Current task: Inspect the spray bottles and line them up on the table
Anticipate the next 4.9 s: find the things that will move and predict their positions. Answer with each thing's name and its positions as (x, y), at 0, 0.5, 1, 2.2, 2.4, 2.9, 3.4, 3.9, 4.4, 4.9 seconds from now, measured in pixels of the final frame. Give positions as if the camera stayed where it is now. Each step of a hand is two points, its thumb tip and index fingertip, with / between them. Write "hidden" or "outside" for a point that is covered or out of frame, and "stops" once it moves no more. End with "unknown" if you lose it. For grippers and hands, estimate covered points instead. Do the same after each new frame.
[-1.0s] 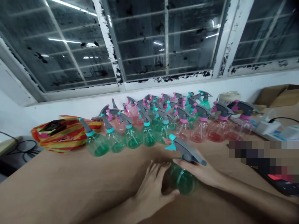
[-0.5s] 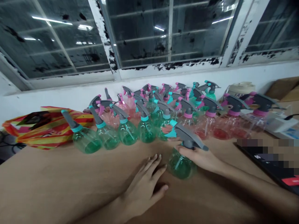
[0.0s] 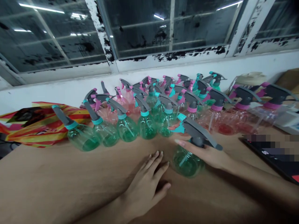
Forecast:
green spray bottle with grey and teal trigger: (191, 154) (195, 155) (196, 154) (195, 158) stops

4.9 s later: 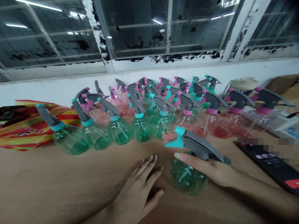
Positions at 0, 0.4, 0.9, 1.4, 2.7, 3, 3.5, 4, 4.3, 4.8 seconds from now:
green spray bottle with grey and teal trigger: (192, 166) (192, 166) (191, 176) outside hidden (35, 141) stops
green spray bottle with grey and teal trigger: (66, 134) (66, 134) (66, 134) (66, 134) (64, 147) (55, 190) (167, 197) (195, 201) (180, 181) (179, 171)
left hand: (161, 190)/(164, 168) (161, 191)/(164, 169) (161, 194)/(161, 165) outside/(77, 197) unknown
right hand: (176, 157)/(166, 139) (177, 157)/(169, 145) (172, 163)/(166, 148) outside/(10, 216) (45, 149)/(66, 132) (33, 197)/(59, 169) (149, 201)/(149, 168) (178, 176)/(168, 163) (166, 164)/(162, 157) (167, 156)/(164, 154)

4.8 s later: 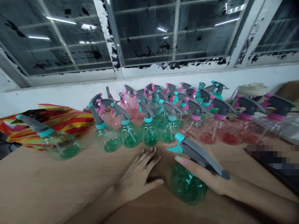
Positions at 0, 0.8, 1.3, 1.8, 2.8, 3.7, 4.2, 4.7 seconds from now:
green spray bottle with grey and teal trigger: (191, 174) (194, 176) (194, 176) (194, 176) (194, 175) (194, 174) (195, 177) (197, 179)
right hand: (179, 159)/(176, 157) (181, 159)/(178, 158) (181, 161)/(172, 148) (180, 160)/(174, 152) (181, 161)/(173, 147) (181, 159)/(178, 156) (181, 161)/(179, 160) (189, 186)/(187, 146)

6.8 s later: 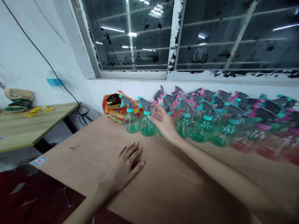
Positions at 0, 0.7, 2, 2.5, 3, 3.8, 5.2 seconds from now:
green spray bottle with grey and teal trigger: (167, 119) (165, 120) (282, 174) (287, 162) (286, 163) (287, 164) (290, 166)
left hand: (143, 164)/(143, 149) (142, 163)/(142, 148) (269, 205)/(247, 159) (230, 176)/(222, 153) (230, 176)/(222, 154) (229, 175)/(223, 155) (229, 178)/(223, 155)
right hand: (149, 117)/(154, 106) (163, 114)/(169, 112) (288, 148)/(268, 138) (274, 147)/(263, 142) (272, 148)/(259, 137) (272, 147)/(263, 145) (275, 147)/(269, 149)

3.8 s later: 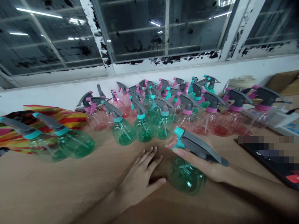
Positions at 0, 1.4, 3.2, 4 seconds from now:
right hand: (176, 153)/(173, 150) (179, 151)/(179, 152) (180, 149)/(175, 148) (180, 155)/(174, 142)

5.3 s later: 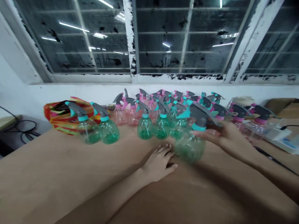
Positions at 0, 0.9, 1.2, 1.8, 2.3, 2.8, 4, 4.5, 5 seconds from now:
green spray bottle with grey and teal trigger: (146, 123) (146, 123) (146, 123) (146, 123) (146, 129) (178, 157) (203, 142) (206, 142) (206, 143)
left hand: (177, 167)/(176, 154) (137, 186)/(140, 169) (136, 185)/(139, 168) (136, 181)/(139, 166) (134, 178)/(138, 165) (174, 176)/(168, 152) (183, 167)/(181, 150) (183, 166)/(181, 151) (183, 164)/(180, 152)

